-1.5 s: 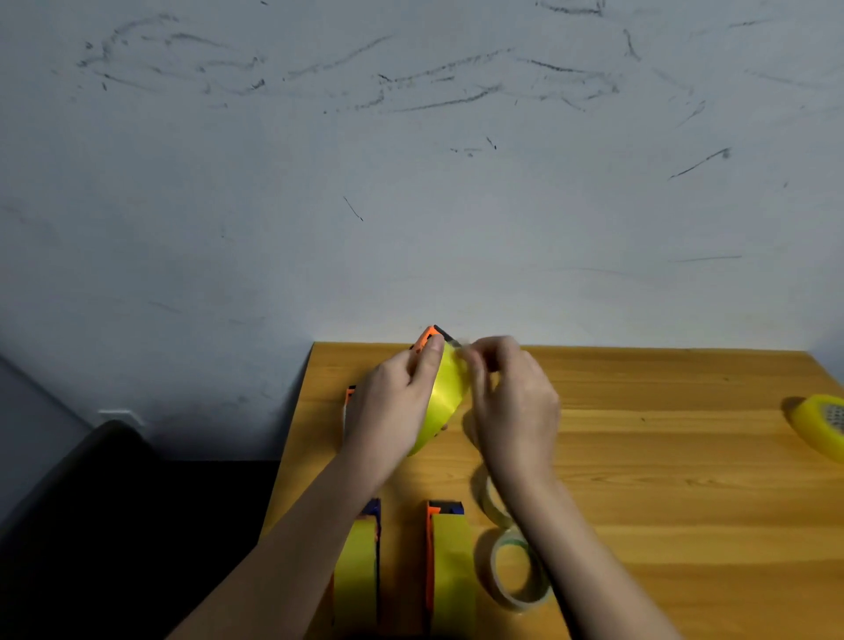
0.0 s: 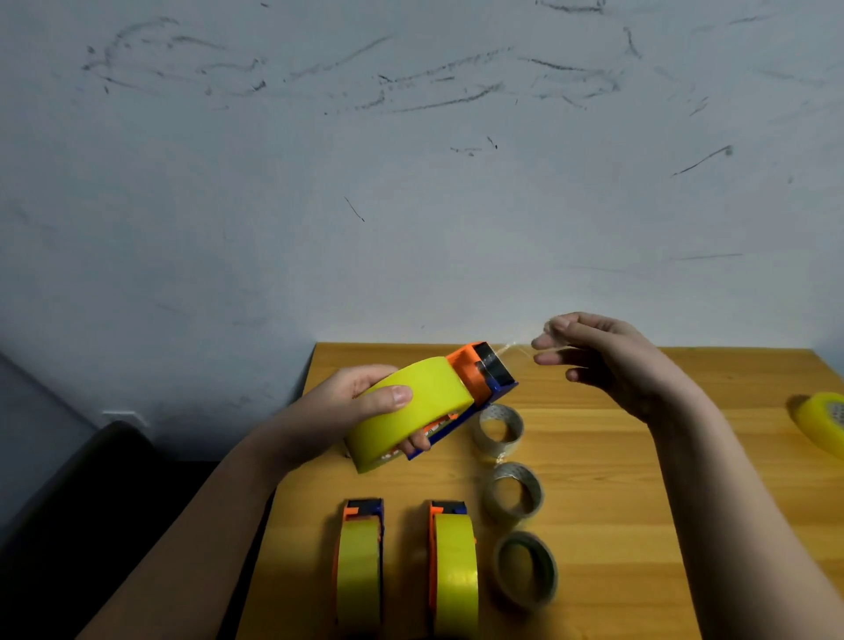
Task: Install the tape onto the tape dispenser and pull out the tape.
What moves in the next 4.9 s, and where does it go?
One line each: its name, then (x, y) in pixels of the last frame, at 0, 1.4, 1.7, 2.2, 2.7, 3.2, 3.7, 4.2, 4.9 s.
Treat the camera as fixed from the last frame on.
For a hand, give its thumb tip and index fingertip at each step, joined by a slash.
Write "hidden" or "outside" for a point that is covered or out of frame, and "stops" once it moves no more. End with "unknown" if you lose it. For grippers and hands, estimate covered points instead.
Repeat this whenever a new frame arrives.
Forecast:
tape dispenser with yellow tape roll: (425, 405) (421, 405) (424, 409) (419, 408) (413, 409) (428, 399) (428, 397) (416, 396) (413, 391)
left hand: (416, 394)/(430, 399) (417, 390)/(393, 411) (408, 386)/(401, 404) (391, 382)/(394, 404) (375, 394)/(374, 403) (380, 349)/(407, 380) (373, 347)/(407, 371) (368, 370)/(386, 398) (362, 366)/(383, 389)
right hand: (554, 322)/(542, 331) (536, 316)/(524, 326) (533, 310)/(520, 316) (550, 339)/(535, 345) (552, 352)/(537, 351) (525, 353)/(518, 334) (543, 339)/(515, 329) (523, 343)/(510, 325) (500, 342)/(495, 352)

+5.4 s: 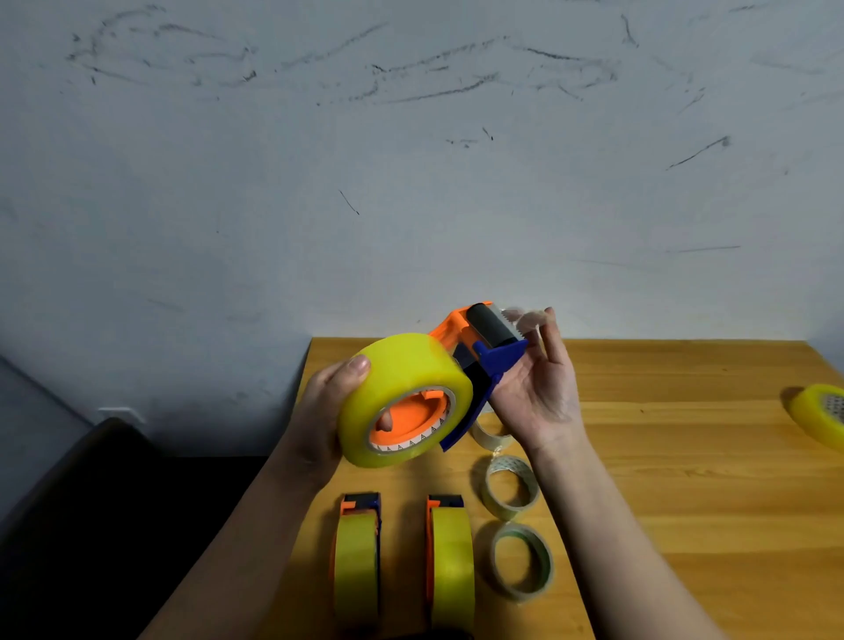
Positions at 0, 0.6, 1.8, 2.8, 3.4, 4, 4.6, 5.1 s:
tape dispenser with yellow tape roll: (423, 389) (437, 389) (424, 387) (407, 380) (402, 377) (403, 378) (404, 381) (411, 382)
left hand: (375, 361)/(395, 384) (385, 360)/(399, 406) (378, 366)/(393, 386) (360, 361)/(377, 378) (353, 364)/(371, 356) (360, 362)/(384, 369) (376, 363)/(377, 371) (372, 366)/(387, 371)
right hand: (535, 308)/(525, 314) (560, 300)/(525, 293) (545, 295)/(508, 315) (530, 312)/(508, 301) (501, 321)/(489, 309) (500, 325)/(481, 317) (494, 324)/(488, 322) (494, 329)/(457, 328)

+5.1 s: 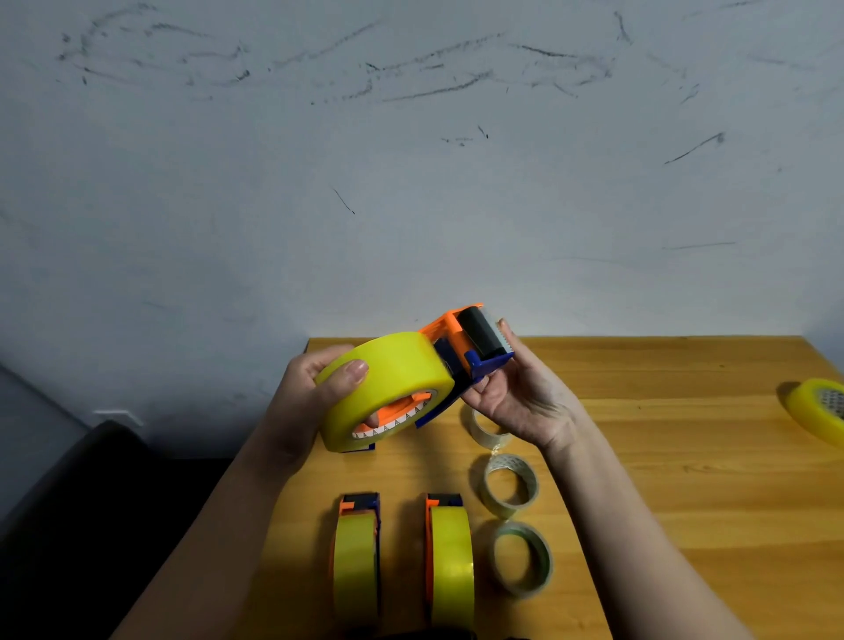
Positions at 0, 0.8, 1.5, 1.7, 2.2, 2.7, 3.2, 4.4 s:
tape dispenser with yellow tape roll: (407, 381) (412, 384) (419, 383) (430, 381) (452, 368) (439, 374) (444, 385) (419, 408)
left hand: (368, 365)/(383, 370) (379, 370)/(388, 373) (379, 361)/(395, 372) (397, 345)/(405, 375) (412, 319)/(433, 348) (419, 324)/(427, 345) (430, 349)/(437, 361) (410, 379)/(428, 387)
right hand: (490, 328)/(454, 327) (494, 343)/(472, 339) (466, 345)/(448, 333) (483, 333)/(459, 321) (525, 329)/(492, 323) (541, 324)/(469, 326) (532, 324)/(458, 338) (468, 405)/(462, 408)

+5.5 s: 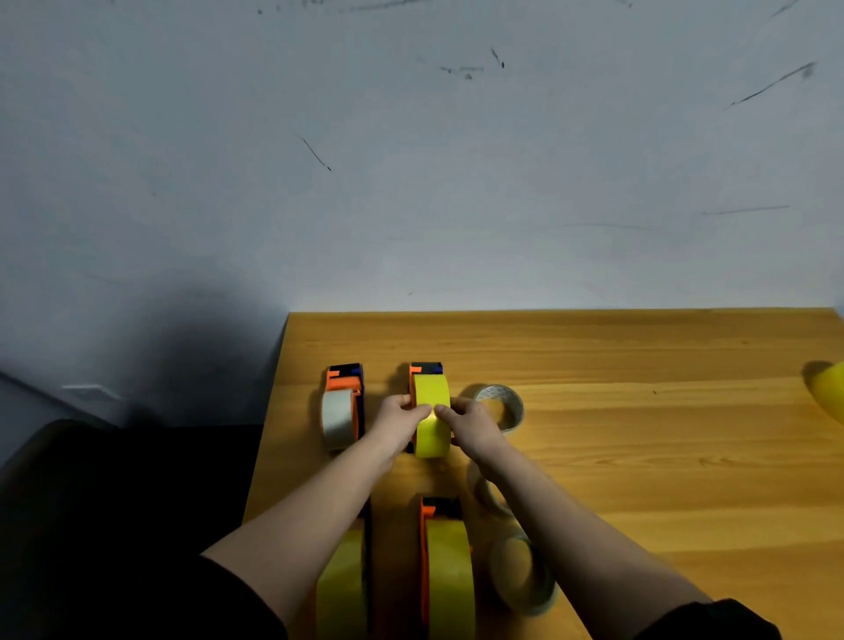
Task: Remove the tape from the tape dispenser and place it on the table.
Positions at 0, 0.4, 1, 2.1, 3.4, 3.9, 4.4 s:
orange and blue tape dispenser: (343, 404) (343, 404) (343, 404) (331, 414) (372, 412) (356, 410) (354, 401)
thin whitish tape roll: (339, 417) (339, 417) (339, 417) (332, 406) (352, 438) (342, 446) (342, 437)
left hand: (429, 403)/(417, 395) (430, 404)/(417, 398) (392, 393)/(388, 381) (323, 394)/(333, 392) (329, 371)/(396, 397) (312, 352)/(384, 379) (317, 363)/(401, 405)
right hand: (438, 403)/(437, 400) (442, 405)/(439, 403) (456, 385)/(456, 372) (312, 420)/(363, 375) (316, 498)/(402, 353) (308, 506)/(383, 344) (319, 482)/(399, 360)

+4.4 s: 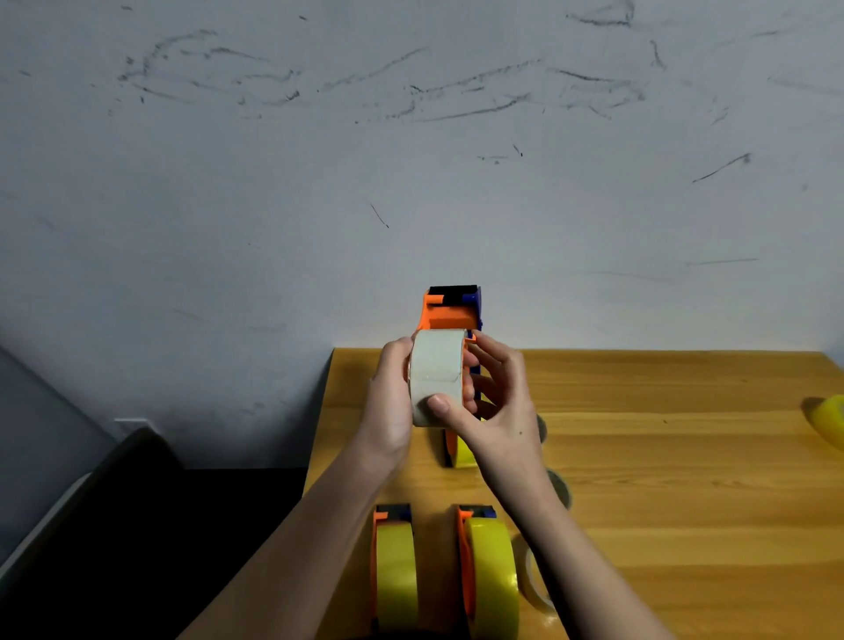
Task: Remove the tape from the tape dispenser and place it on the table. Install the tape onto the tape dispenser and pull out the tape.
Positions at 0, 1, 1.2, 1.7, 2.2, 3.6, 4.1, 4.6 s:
orange and blue tape dispenser: (446, 352) (448, 351) (453, 344) (447, 344) (427, 354) (413, 382) (413, 387) (405, 421)
thin whitish tape roll: (438, 376) (444, 372) (452, 365) (468, 364) (455, 373) (515, 368) (506, 384) (509, 390)
left hand: (413, 336)/(470, 366) (421, 331)/(455, 342) (426, 328)/(455, 334) (419, 314)/(426, 321) (419, 327)/(437, 331) (402, 371)/(421, 373) (403, 379)/(417, 378) (401, 403)/(400, 404)
right hand: (426, 400)/(472, 331) (443, 379)/(471, 329) (452, 374)/(477, 325) (458, 372)/(454, 369) (444, 372)/(461, 330) (495, 374)/(521, 350) (487, 391)/(512, 364) (493, 387)/(520, 365)

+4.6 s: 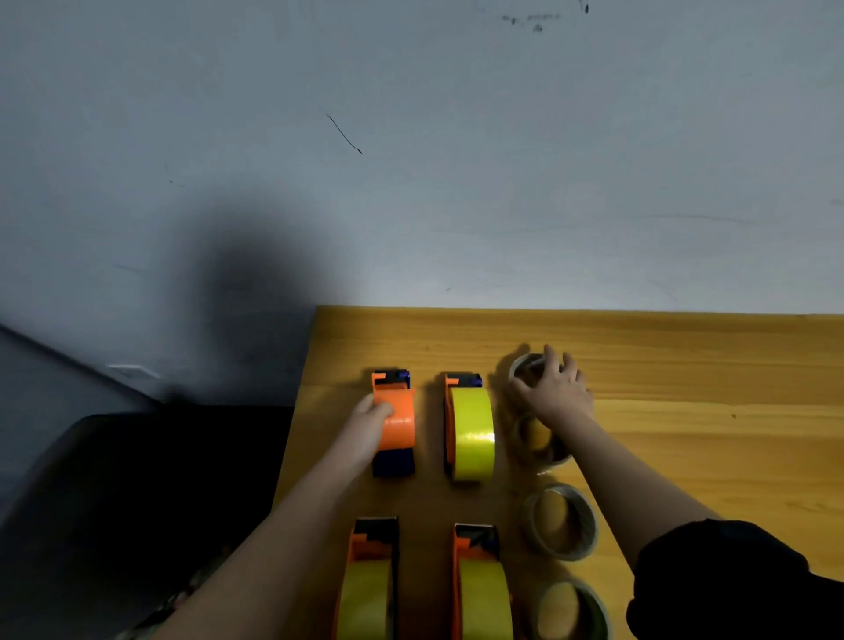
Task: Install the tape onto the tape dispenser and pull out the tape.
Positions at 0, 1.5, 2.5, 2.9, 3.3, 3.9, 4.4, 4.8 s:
orange and blue tape dispenser: (393, 422) (388, 446) stops
thick yellow tape roll: outside outside outside outside outside outside outside (821, 397)
left hand: (386, 405)/(388, 399) (392, 424)/(385, 414) (767, 481)/(733, 448) outside outside outside outside outside
right hand: (510, 375)/(549, 344) (576, 451)/(581, 438) outside outside outside outside outside outside

